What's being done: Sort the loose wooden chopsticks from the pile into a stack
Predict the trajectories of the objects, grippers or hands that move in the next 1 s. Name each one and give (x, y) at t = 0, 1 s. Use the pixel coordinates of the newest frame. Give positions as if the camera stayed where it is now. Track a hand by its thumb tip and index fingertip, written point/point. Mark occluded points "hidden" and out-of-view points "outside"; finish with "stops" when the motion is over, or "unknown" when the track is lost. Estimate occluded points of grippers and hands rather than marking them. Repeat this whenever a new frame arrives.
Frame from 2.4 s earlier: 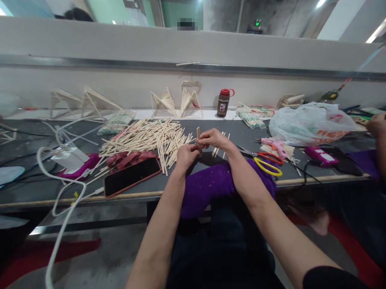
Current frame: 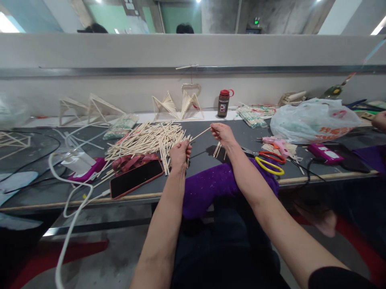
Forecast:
right hand: (211, 124)/(212, 128) (200, 135)/(206, 140)

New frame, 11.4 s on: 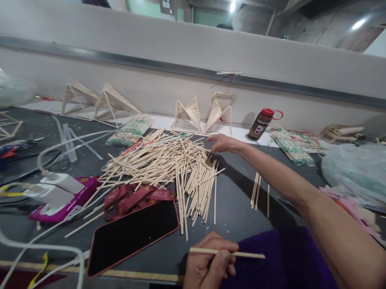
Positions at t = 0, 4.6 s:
right hand: (214, 153)/(207, 143) (220, 139)/(218, 139)

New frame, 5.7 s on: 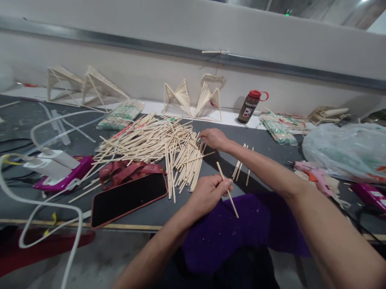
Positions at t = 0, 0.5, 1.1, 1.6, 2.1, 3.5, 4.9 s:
wooden chopstick: (227, 189) (226, 189) (224, 184) (224, 187) (215, 176) (222, 172) (220, 173)
wooden chopstick: hidden hidden (204, 144) (218, 142) (220, 165) (224, 171) (222, 172)
left hand: (230, 181)/(231, 194) (231, 182)/(231, 194) (227, 178)/(228, 189) (227, 181)/(227, 190) (220, 158)/(227, 170) (233, 166)/(231, 171) (229, 166)/(230, 172)
right hand: (204, 139)/(199, 139) (205, 139)/(203, 138) (216, 138)/(215, 137) (230, 128)/(232, 133) (238, 138)/(236, 141) (230, 143)/(231, 146) (230, 144)/(228, 149)

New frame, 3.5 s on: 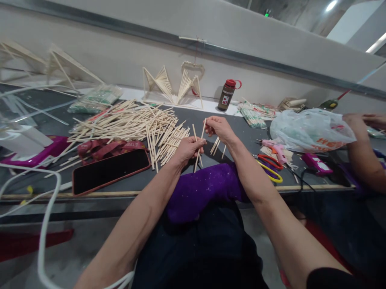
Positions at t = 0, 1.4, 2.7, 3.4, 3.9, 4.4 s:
wooden chopstick: (197, 146) (196, 148) (195, 148) (195, 149) (196, 148) (193, 140)
left hand: (206, 140)/(205, 145) (203, 142)/(205, 147) (202, 142)/(204, 146) (202, 144)/(203, 148) (202, 143)/(204, 148) (196, 133)/(199, 138)
right hand: (204, 121)/(205, 124) (205, 124)/(203, 128) (204, 124)/(202, 128) (204, 126)/(204, 129) (206, 126)/(206, 128) (215, 123)/(216, 124)

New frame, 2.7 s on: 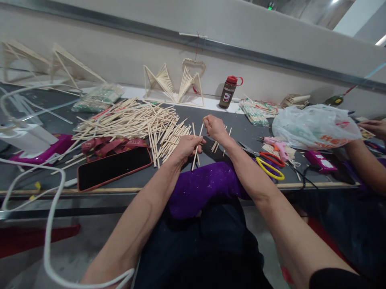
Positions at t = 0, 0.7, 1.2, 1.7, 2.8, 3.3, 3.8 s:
wooden chopstick: (196, 145) (196, 146) (197, 145) (194, 137) (182, 142) (179, 139) (186, 141)
wooden chopstick: (198, 145) (198, 145) (199, 145) hidden (225, 133) hidden hidden
wooden chopstick: hidden hidden hidden hidden (192, 141) (192, 140) (199, 126)
left hand: (203, 139)/(205, 144) (202, 141)/(204, 145) (203, 140)/(205, 145) (196, 131)/(200, 135) (177, 116)/(188, 126) (169, 116)/(180, 123) (178, 120)/(185, 125)
right hand: (205, 121)/(203, 125) (205, 123)/(205, 126) (206, 123)/(207, 125) (216, 120)/(216, 122) (223, 137)/(224, 126) (206, 142)/(203, 142) (207, 137)/(207, 139)

